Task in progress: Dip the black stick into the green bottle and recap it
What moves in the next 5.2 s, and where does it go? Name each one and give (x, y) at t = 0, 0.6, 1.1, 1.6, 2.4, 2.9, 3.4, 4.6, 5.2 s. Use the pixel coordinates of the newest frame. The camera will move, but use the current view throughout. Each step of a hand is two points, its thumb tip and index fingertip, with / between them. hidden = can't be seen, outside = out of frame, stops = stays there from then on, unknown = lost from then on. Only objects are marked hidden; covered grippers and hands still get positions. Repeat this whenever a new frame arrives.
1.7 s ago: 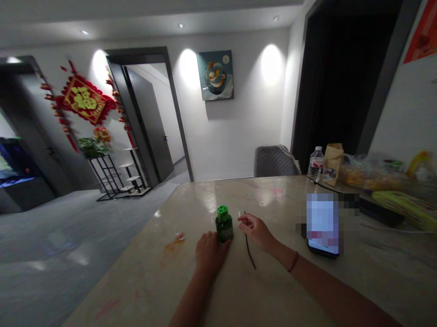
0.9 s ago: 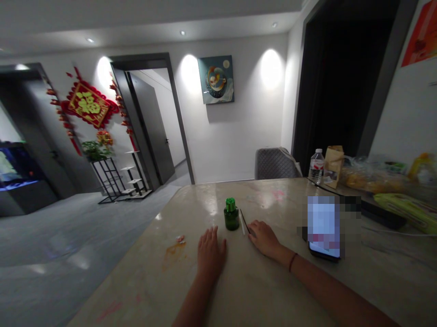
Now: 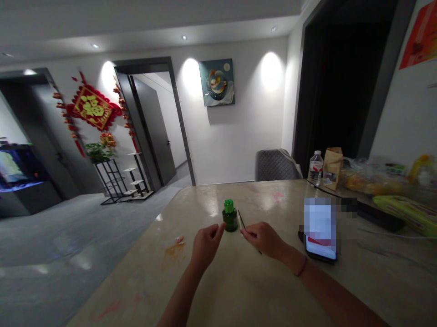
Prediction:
green glass bottle: (230, 221) (230, 221) (230, 221) (230, 221) (230, 221) (230, 221) (229, 223) (224, 236) (226, 239)
green bottle cap: (229, 205) (229, 205) (229, 205) (229, 205) (229, 205) (229, 205) (229, 207) (225, 213) (232, 218)
left hand: (225, 226)/(214, 241) (209, 215)/(206, 237) (201, 221)/(209, 249) (218, 223)/(219, 249) (215, 228)/(216, 262) (205, 228)/(208, 244) (200, 234)/(206, 249) (216, 229)/(229, 229) (217, 230)/(229, 233)
right hand: (242, 233)/(255, 242) (252, 214)/(263, 229) (266, 208)/(268, 235) (258, 214)/(269, 230) (263, 213)/(276, 242) (240, 215)/(243, 228) (226, 211)/(231, 205) (223, 223)/(226, 216) (221, 213)/(233, 215)

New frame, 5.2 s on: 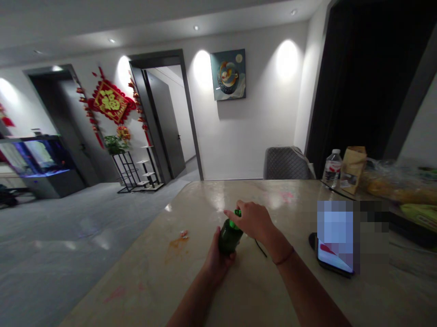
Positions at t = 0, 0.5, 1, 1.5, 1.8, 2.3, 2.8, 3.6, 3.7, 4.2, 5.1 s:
right hand: (225, 211)/(237, 213) (234, 220)/(233, 210) (235, 217)/(234, 207) (236, 223)/(234, 208) (237, 215)/(239, 210) (234, 215)/(238, 209) (235, 215)/(236, 206) (235, 219)/(236, 198) (235, 215)/(238, 200) (241, 217)/(236, 204) (240, 215)/(240, 206)

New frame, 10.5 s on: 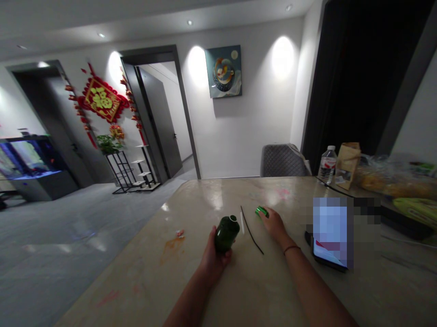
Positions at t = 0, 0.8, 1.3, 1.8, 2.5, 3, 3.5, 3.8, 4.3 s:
green glass bottle: (227, 234) (226, 234) (225, 235) (227, 229) (234, 226) stops
thin black stick: (249, 232) (249, 232) (249, 232) (249, 232) (249, 232) (249, 232) (252, 229) (252, 228) (250, 210)
left hand: (216, 226)/(228, 234) (216, 227)/(229, 233) (216, 227)/(229, 232) (216, 227)/(229, 228) (234, 238)/(228, 224) (231, 240)/(226, 223) (225, 232)/(225, 224) stops
right hand: (259, 212)/(259, 210) (263, 217)/(267, 204) (238, 226)/(233, 207) (227, 232)/(224, 213) (231, 228)/(231, 209) (243, 209)/(240, 206) unknown

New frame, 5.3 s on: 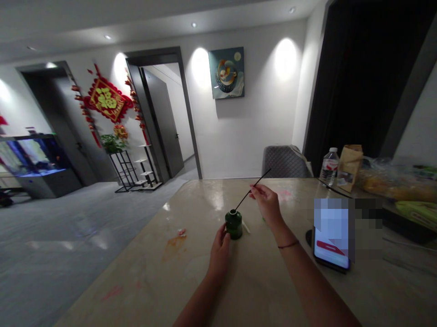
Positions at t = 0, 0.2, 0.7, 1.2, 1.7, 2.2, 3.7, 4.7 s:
thin black stick: (252, 188) (248, 192) (239, 196) stops
short white stick: (246, 226) (246, 226) (246, 226) (244, 226) (248, 211) (248, 217) (233, 212) (233, 212)
right hand: (252, 187)/(250, 187) (244, 195)/(243, 198) (242, 208)/(240, 204) (250, 230)/(250, 227) (250, 204)/(249, 206) (246, 207)/(247, 210) (233, 209)/(232, 210) (233, 209)/(231, 210)

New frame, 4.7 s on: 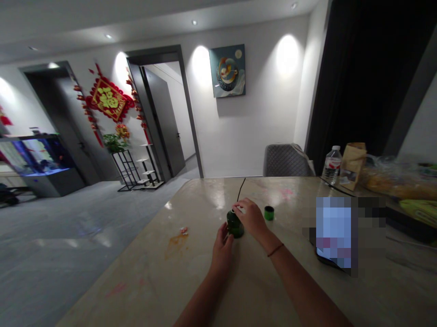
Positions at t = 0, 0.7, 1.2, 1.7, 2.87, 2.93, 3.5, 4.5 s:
green glass bottle: (235, 226) (235, 226) (236, 224) (235, 224) (235, 210) (235, 208) hidden (236, 205)
thin black stick: (240, 193) (240, 193) (239, 195) (238, 195) (237, 185) (236, 183) hidden (234, 182)
left hand: (232, 233)/(228, 223) (232, 233)/(228, 223) (230, 236)/(228, 222) (231, 243)/(228, 223) (231, 238)/(227, 225) stops
right hand: (235, 207)/(232, 208) (241, 200)/(239, 205) (234, 235)/(234, 216) (235, 237)/(233, 221) (237, 220)/(237, 206) (237, 219)/(237, 205) unknown

